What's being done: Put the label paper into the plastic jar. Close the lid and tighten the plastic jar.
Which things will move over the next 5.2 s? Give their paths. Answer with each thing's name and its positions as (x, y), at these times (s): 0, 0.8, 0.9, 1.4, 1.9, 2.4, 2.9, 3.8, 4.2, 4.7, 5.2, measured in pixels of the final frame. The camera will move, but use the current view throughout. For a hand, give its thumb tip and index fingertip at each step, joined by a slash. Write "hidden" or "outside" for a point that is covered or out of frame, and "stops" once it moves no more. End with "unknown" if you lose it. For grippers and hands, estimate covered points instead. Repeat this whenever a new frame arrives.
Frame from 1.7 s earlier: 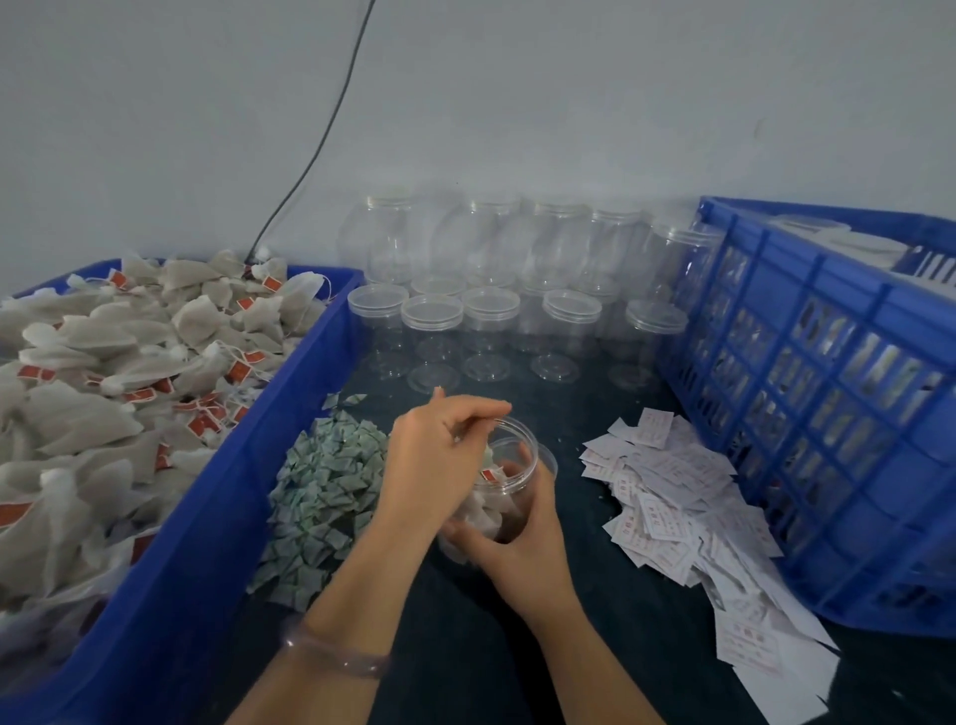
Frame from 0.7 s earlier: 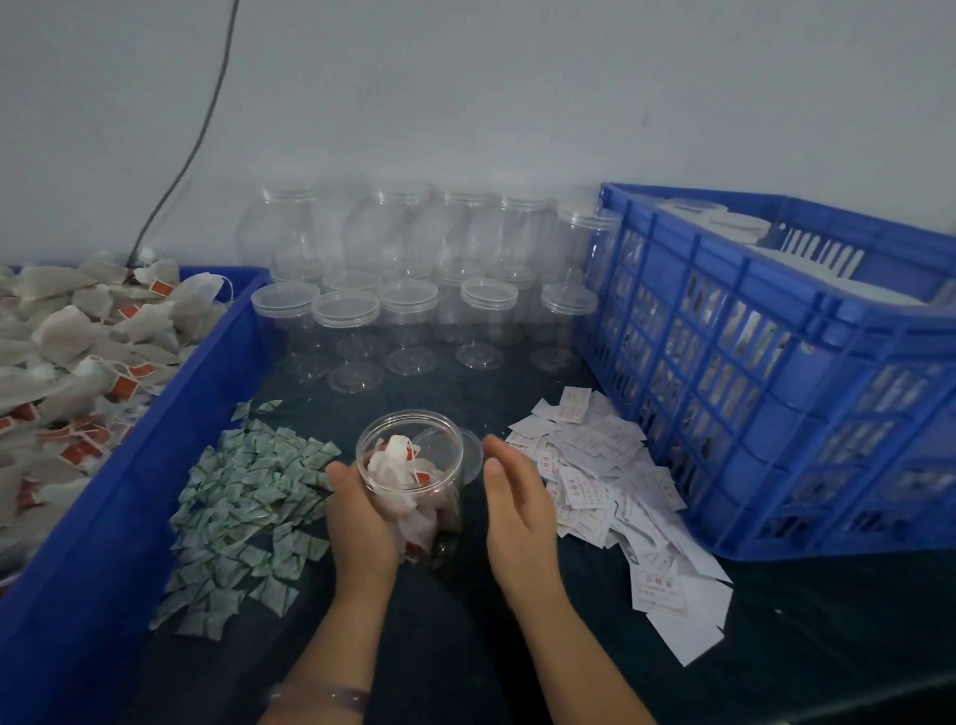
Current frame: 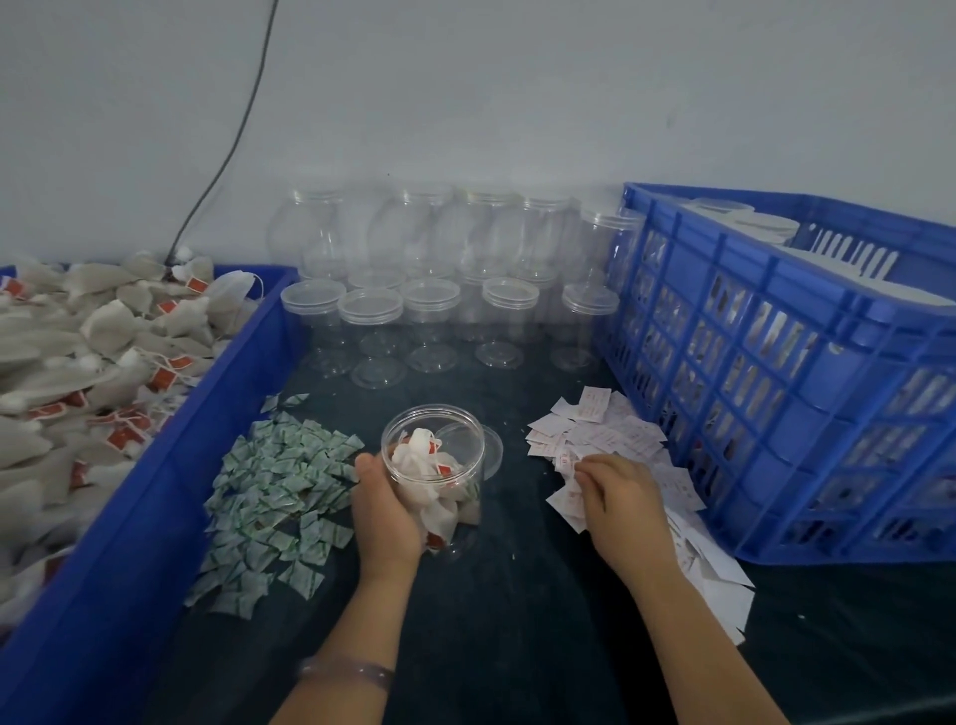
clear round plastic lid: (481, 451) (481, 451) (481, 451) (481, 451) (481, 451) (481, 451) (481, 451) (481, 451) (462, 429) (433, 396) (428, 442)
white label paper with red print: (586, 475) (509, 450) (512, 450) (465, 384) (419, 416) (416, 448) (419, 458) (435, 459) (436, 459) (434, 457) hidden
left hand: (363, 449)/(431, 448) (368, 448)/(422, 456) (370, 448)/(424, 454) (378, 447)/(410, 456) (384, 451)/(415, 458) (372, 446)/(430, 452) (377, 449)/(426, 462) (373, 451)/(425, 456) (372, 451)/(427, 453) (368, 451)/(430, 449) (370, 452)/(426, 465)
right hand: (579, 476)/(576, 472) (523, 448)/(513, 431) (528, 448)/(516, 431) (476, 396)/(489, 334) (423, 427)/(445, 417) (415, 458)/(434, 437) (416, 440)/(426, 458) (475, 350)/(459, 383) (452, 439)/(459, 404) (417, 416)/(414, 399) (378, 490)/(366, 414)

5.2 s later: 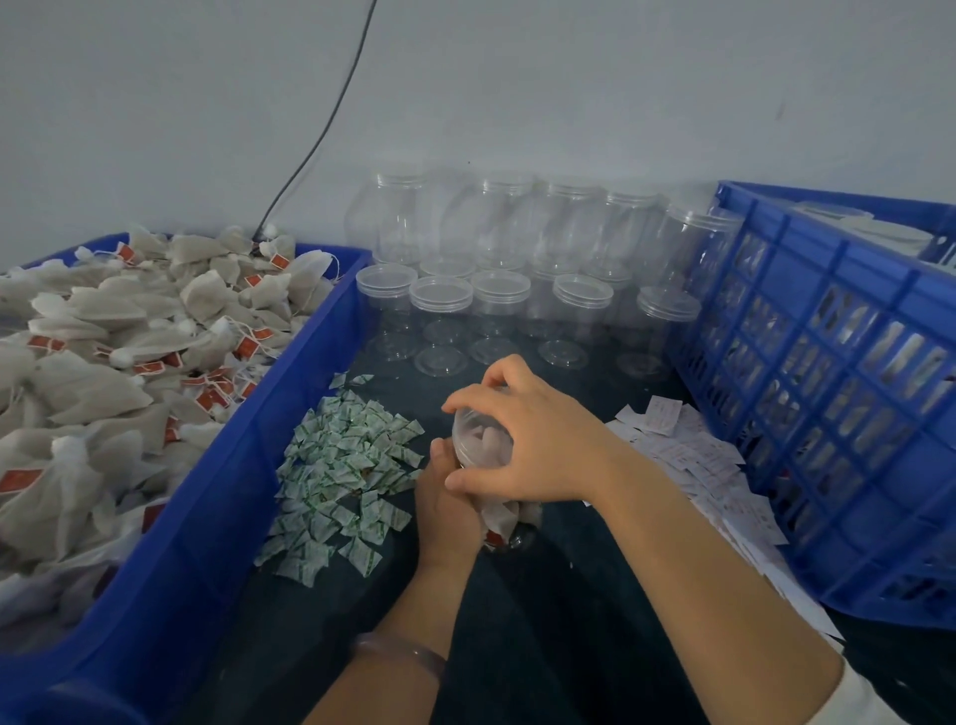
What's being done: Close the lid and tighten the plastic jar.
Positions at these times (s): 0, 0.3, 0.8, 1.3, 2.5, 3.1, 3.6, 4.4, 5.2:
left hand: (434, 439)/(490, 459) (439, 441)/(476, 461) (442, 438)/(484, 451) (435, 437)/(482, 458) (442, 440)/(487, 448) (442, 443)/(482, 459) (472, 455)/(488, 471) (450, 430)/(513, 449) (493, 491)/(506, 446)
right hand: (444, 480)/(436, 402) (441, 468)/(430, 409) (443, 473)/(432, 419) (441, 477)/(425, 415) (449, 464)/(420, 428) (437, 446)/(427, 406) (438, 440)/(453, 408) (439, 478)/(434, 414) (464, 472)/(444, 399)

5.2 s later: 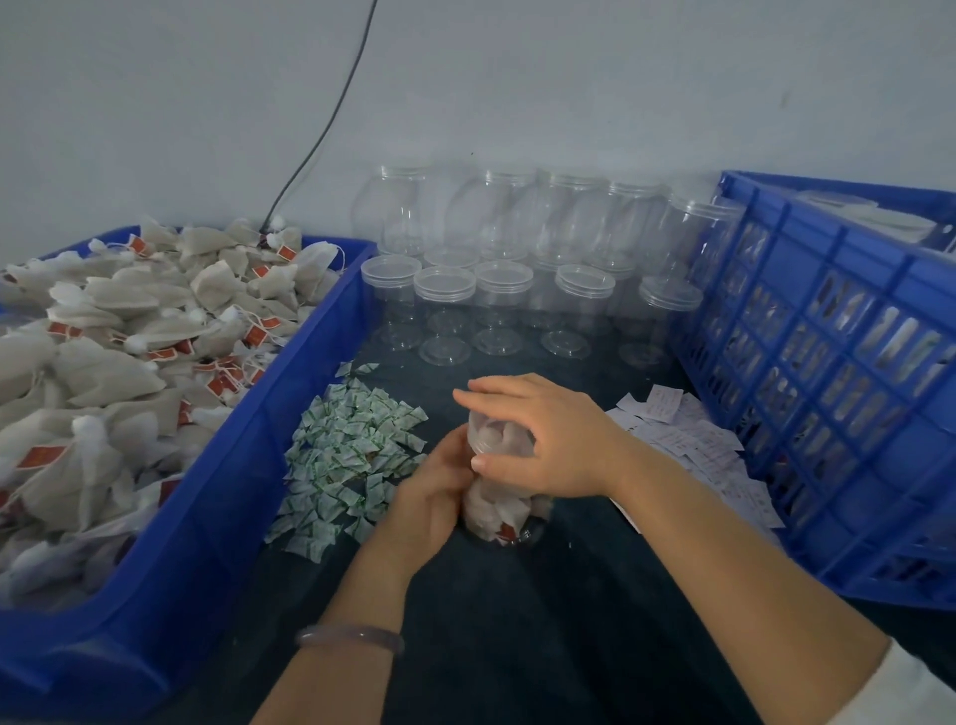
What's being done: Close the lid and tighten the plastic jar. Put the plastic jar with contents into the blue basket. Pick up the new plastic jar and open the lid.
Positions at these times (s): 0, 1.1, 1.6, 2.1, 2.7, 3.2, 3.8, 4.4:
clear plastic jar: (508, 483) (516, 471) outside outside outside hidden hidden hidden
clear round plastic lid: (512, 429) (507, 434) outside outside hidden hidden hidden hidden
clear plastic jar: (445, 323) (445, 323) (445, 323) (445, 323) (445, 323) (445, 323) (450, 324) (476, 380)
clear round plastic lid: (445, 283) (445, 283) (445, 283) (445, 283) (445, 283) (445, 283) (449, 282) (472, 325)
right hand: (466, 453)/(447, 384) (452, 450)/(471, 390) outside outside (914, 250)/(926, 247) (900, 204)/(931, 172) (480, 318)/(485, 292) (447, 385)/(483, 330)

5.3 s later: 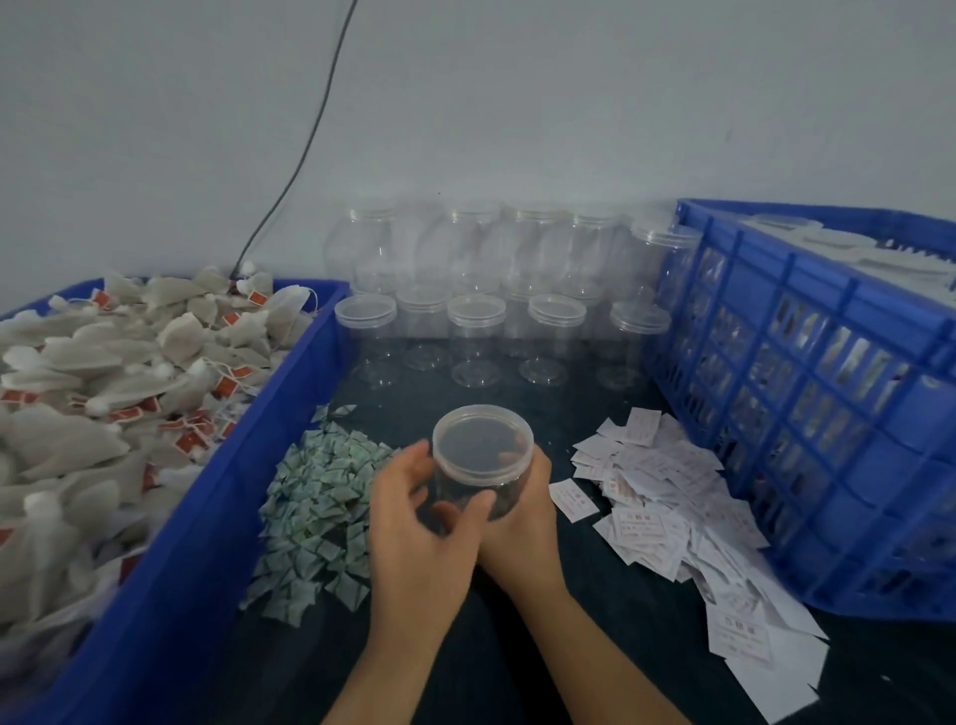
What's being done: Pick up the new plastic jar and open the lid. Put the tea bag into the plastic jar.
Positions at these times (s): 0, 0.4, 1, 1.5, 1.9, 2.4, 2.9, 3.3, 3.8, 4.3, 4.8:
clear plastic jar: (482, 493) (483, 493) (486, 496) (491, 489) (480, 489) (506, 482) (465, 484) (327, 462) (329, 487) (329, 482) (327, 489)
clear round plastic lid: (482, 442) (484, 443) (485, 445) (491, 434) (430, 320) (443, 482) stops
left hand: (486, 498)/(432, 442) (519, 493)/(437, 417) (524, 509)/(469, 421) (540, 433)/(464, 365) (454, 301)/(426, 299) (413, 459)/(403, 439) (382, 367)/(381, 320) (176, 418)/(222, 390) (216, 377)/(220, 383) (165, 298)/(181, 308) (213, 426)/(217, 419)
right hand: (428, 514)/(496, 435) (429, 506)/(496, 434) (447, 496)/(497, 440) (424, 515)/(494, 439) (429, 518)/(497, 437) (449, 508)/(532, 430) (414, 523)/(480, 423) (270, 508)/(351, 396) (273, 538)/(340, 426) stops

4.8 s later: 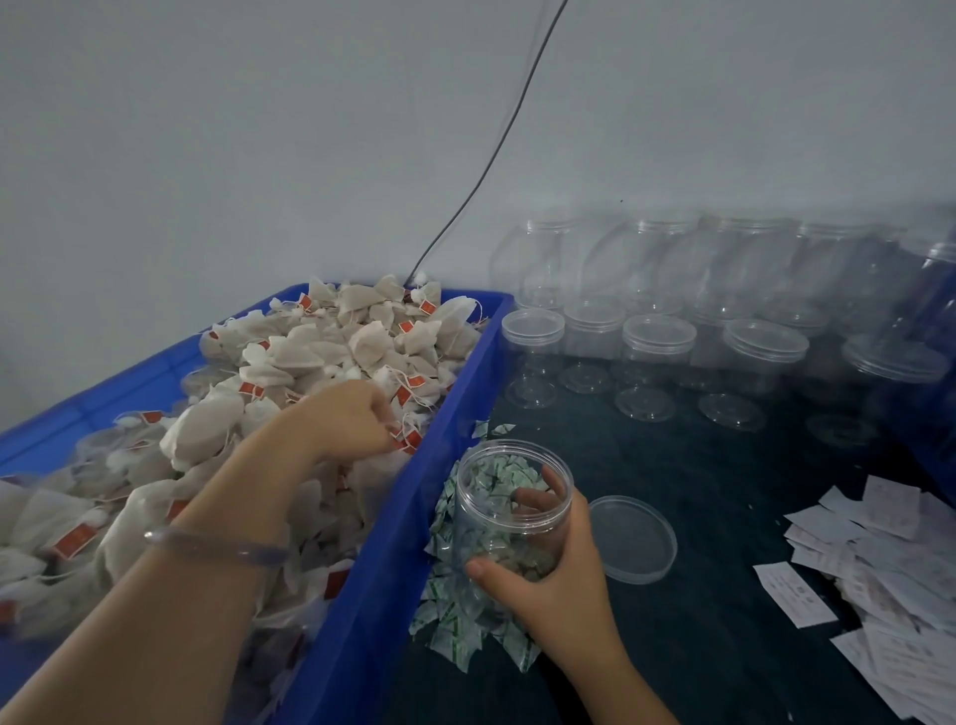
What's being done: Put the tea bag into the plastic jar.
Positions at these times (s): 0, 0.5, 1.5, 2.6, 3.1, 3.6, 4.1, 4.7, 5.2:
white tea bag with red tag: hidden (400, 353) (503, 547) (505, 559) (501, 568) (505, 569) (501, 569) hidden hidden
white tea bag with red tag: hidden hidden hidden (493, 495) (501, 559) stops
white tea bag with red tag: hidden hidden hidden hidden hidden hidden (397, 407) (487, 496) (487, 501)
left hand: (395, 435)/(399, 429) (404, 357)/(409, 363) (382, 419)/(378, 422) (551, 412)/(563, 400) (403, 437)/(392, 444) (393, 421)/(388, 427) (411, 302)/(410, 314) (543, 427)/(536, 432) (388, 429)/(392, 432)

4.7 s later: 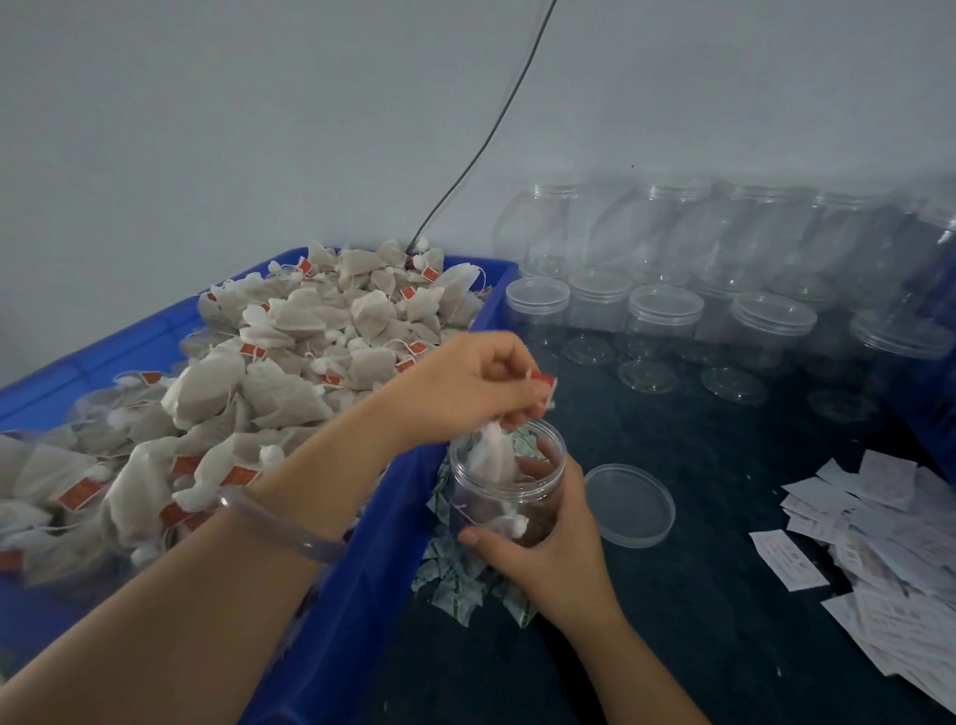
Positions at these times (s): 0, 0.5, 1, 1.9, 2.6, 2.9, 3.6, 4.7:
white tea bag with red tag: (491, 457) (492, 463) (492, 462) (493, 482) hidden hidden hidden hidden
white tea bag with red tag: hidden hidden hidden (497, 394) (485, 453) (500, 486) stops
left hand: (549, 391)/(542, 396) (390, 394)/(394, 397) (363, 390)/(359, 388) (434, 200)/(436, 218) (524, 385)/(520, 382) (507, 454)/(523, 463) (407, 387)/(403, 390) (426, 185)/(426, 208)

